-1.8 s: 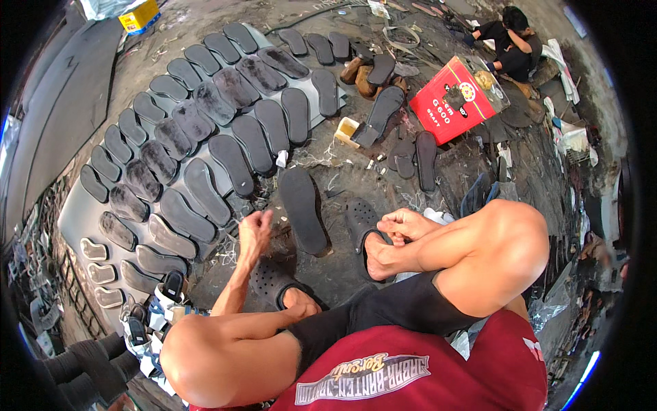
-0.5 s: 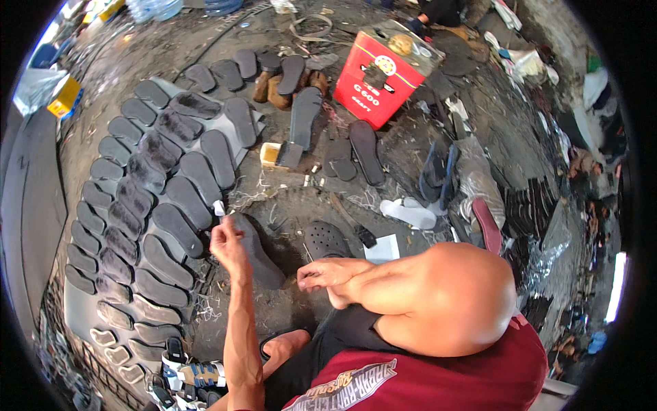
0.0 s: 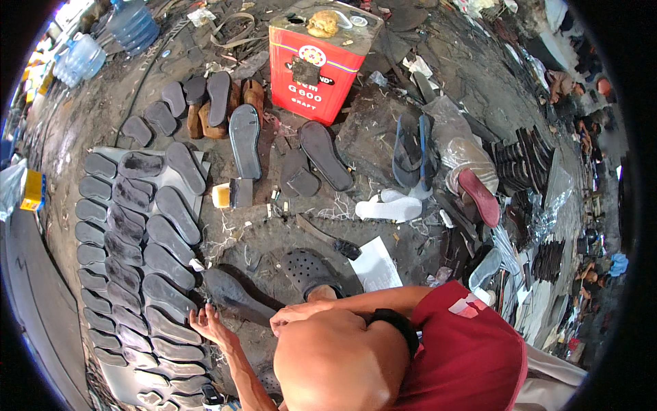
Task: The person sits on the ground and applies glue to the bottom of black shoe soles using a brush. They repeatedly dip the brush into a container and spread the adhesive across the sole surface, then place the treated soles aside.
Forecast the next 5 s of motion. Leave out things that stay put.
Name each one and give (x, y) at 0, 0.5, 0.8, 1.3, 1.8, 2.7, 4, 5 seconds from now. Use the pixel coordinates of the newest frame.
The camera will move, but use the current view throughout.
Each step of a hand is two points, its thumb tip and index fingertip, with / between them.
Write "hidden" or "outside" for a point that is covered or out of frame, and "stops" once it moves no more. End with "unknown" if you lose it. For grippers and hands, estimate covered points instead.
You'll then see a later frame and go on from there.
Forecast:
dark grey shoe sole: (325, 155) (315, 148) (316, 150) (353, 158) (365, 164) stops
glossy grey-black shoe sole: (245, 141) (245, 141) (245, 141) (245, 141) (245, 141) (240, 142) (119, 255) (119, 255)
left hand: (198, 309)/(196, 310) (206, 310)/(201, 305) (205, 308)/(200, 301) (211, 291)/(192, 288) (197, 308)/(187, 307) (204, 310)/(213, 311) (237, 302)/(228, 310) (277, 304)/(249, 315)
right hand: (276, 338)/(277, 334) (322, 185)/(326, 149) (326, 184)/(330, 149) (355, 192)/(368, 166) (336, 189)/(353, 169) (240, 158)/(254, 150) (333, 193)/(338, 174) (269, 189)/(275, 180)

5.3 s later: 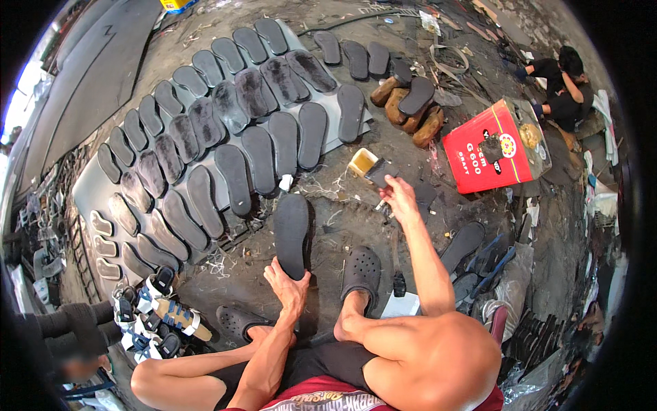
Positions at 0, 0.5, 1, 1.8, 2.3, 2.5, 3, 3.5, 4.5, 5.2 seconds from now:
flat dark glue spreader: (381, 173) (366, 161) (368, 164) (358, 206) (291, 220) (292, 225) (267, 242) (284, 210) (290, 275) (276, 247)
black shoe sole: (292, 234) (292, 238) (291, 239) (291, 235) (293, 241) (290, 241) (291, 252) (290, 240) (288, 231) (288, 231)
left hand: (305, 271)/(276, 257) (306, 277)/(277, 261) (306, 277)/(277, 261) (305, 274)/(276, 260) (311, 274)/(278, 262) (310, 273)/(279, 262) (312, 273)/(282, 262) (312, 270)/(282, 260) (275, 273)/(270, 258) (279, 279)/(250, 270)
right hand: (389, 175)/(387, 178) (373, 163)/(374, 152) (378, 159)/(382, 154) (367, 197)/(364, 200) (298, 220)/(299, 214) (301, 219)/(307, 209) (286, 237)/(273, 238) (303, 212)/(295, 203) (308, 272)/(297, 262) (292, 248)/(282, 242)

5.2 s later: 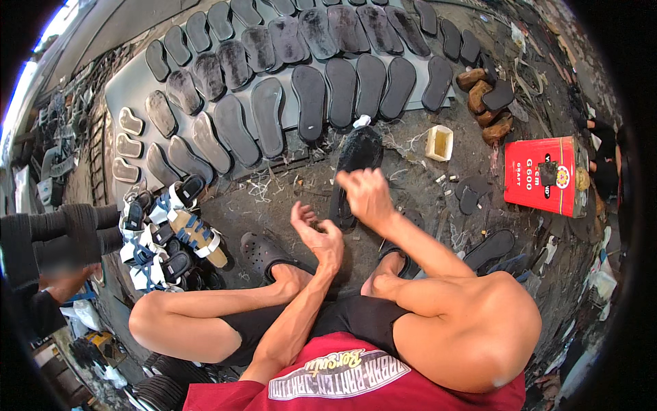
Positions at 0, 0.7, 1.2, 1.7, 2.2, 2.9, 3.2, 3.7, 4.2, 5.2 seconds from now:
flat dark glue spreader: (343, 182) (460, 154) (446, 168) (451, 176) (455, 153) (457, 143) (440, 178) (368, 166) (338, 176) (367, 147)
black shoe sole: (356, 169) (354, 170) (375, 76) outside outside stops
black shoe sole: hidden hidden (348, 177) (348, 177) (348, 177) (348, 177) (348, 177) (351, 182) (349, 192) (355, 173)
left hand: (323, 219)/(296, 200) (349, 208)/(324, 190) (347, 91)/(357, 105) outside (397, 138)/(395, 133) (421, 166)/(422, 155) (386, 189)/(378, 173) (353, 225)/(327, 203) (354, 224)/(329, 204) (356, 210)/(332, 188)
right hand: (351, 190)/(343, 180) (471, 153)/(465, 146) (460, 165)/(455, 164) (462, 172)/(456, 166) (457, 150)/(459, 148) (461, 141)/(460, 144) (451, 169)/(445, 168) (367, 162)/(373, 160) (348, 173)/(337, 170) (370, 145)/(369, 134)

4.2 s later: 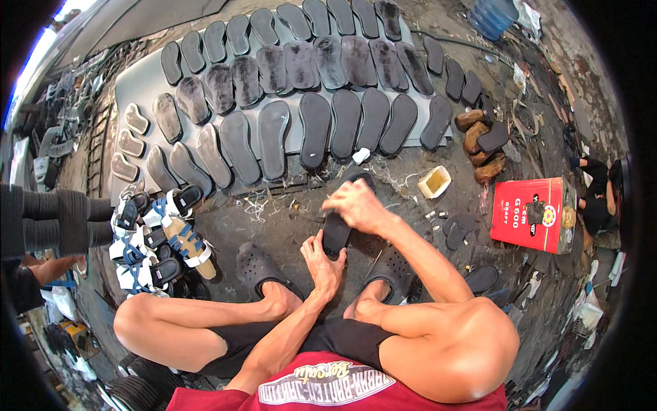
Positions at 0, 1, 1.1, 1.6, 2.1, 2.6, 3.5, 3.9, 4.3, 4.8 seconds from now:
flat dark glue spreader: (333, 204) (362, 180) (352, 190) (342, 190) (325, 242) (446, 186) (444, 194) (444, 198) stops
black shoe sole: (341, 221) (349, 203) (346, 208) (344, 215) (351, 203) (348, 202) (340, 210) (357, 163) outside (367, 19)
left hand: (342, 251)/(320, 231) (346, 239)/(325, 216) (340, 238)/(321, 217) (338, 247)/(319, 227) (293, 243)/(280, 227) (344, 241)/(319, 220) (331, 248)/(308, 229) (337, 174)/(337, 186) outside/(352, 3) (385, 106)/(381, 105)
right hand: (342, 203)/(332, 199) (366, 177)/(366, 167) (359, 198)/(354, 189) (345, 200)/(340, 190) (334, 243)/(328, 234) (455, 183)/(451, 175) (453, 189)/(448, 188) (457, 193)/(451, 192) (456, 197)/(449, 196) (456, 193)/(456, 196)

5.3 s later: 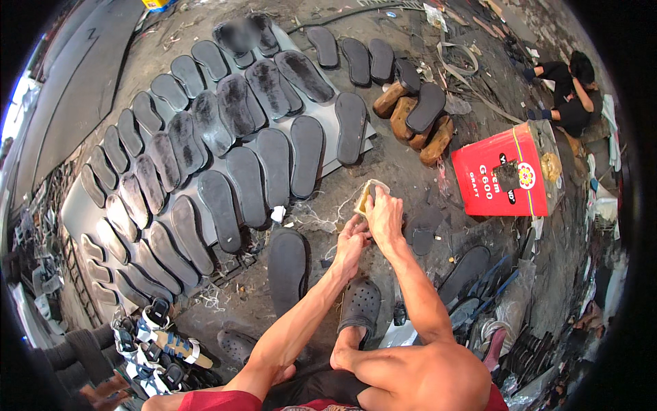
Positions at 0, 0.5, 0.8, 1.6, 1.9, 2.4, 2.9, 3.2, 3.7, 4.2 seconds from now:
flat dark glue spreader: (372, 195) (390, 222) (377, 233) (283, 236) (281, 255) (285, 255) (289, 253) (296, 286) (284, 241) (329, 249)
left hand: (365, 239)/(355, 214) (355, 236)/(355, 218) (301, 297)/(276, 285) (309, 308)/(279, 298) (310, 307)/(279, 298) (310, 308)/(279, 297) (291, 302)/(270, 288) (281, 306)/(266, 295) (289, 312)/(263, 299) (300, 301)/(266, 290)
right hand: (369, 195)/(378, 193) (395, 209)/(391, 211) (381, 224)/(379, 225) (288, 240)/(284, 234) (291, 253)/(279, 253) (296, 260)/(286, 254) (298, 261)/(290, 252) (302, 288)/(296, 276) (288, 252)/(280, 245) (333, 242)/(329, 229)

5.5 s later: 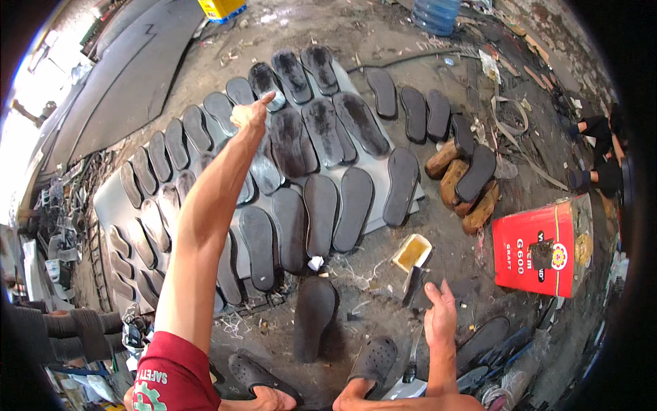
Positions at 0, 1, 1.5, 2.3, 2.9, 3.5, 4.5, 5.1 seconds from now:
flat dark glue spreader: (417, 288) (425, 250) (410, 291) (303, 296) (318, 293) (324, 285) (309, 310) (415, 277)
left hand: (288, 94)/(260, 111) (398, 279)/(400, 255) (325, 331)/(310, 316) (325, 352)/(298, 336) (324, 349)/(297, 334) (322, 344)/(297, 324) (302, 351)/(279, 336) (325, 341)/(291, 325)
right hand: (433, 285)/(433, 273) (431, 243)/(435, 245) (415, 281)/(411, 273) (310, 303)/(305, 299) (323, 300)/(314, 292) (326, 285)/(322, 275) (317, 316)/(309, 308) (426, 274)/(424, 259)

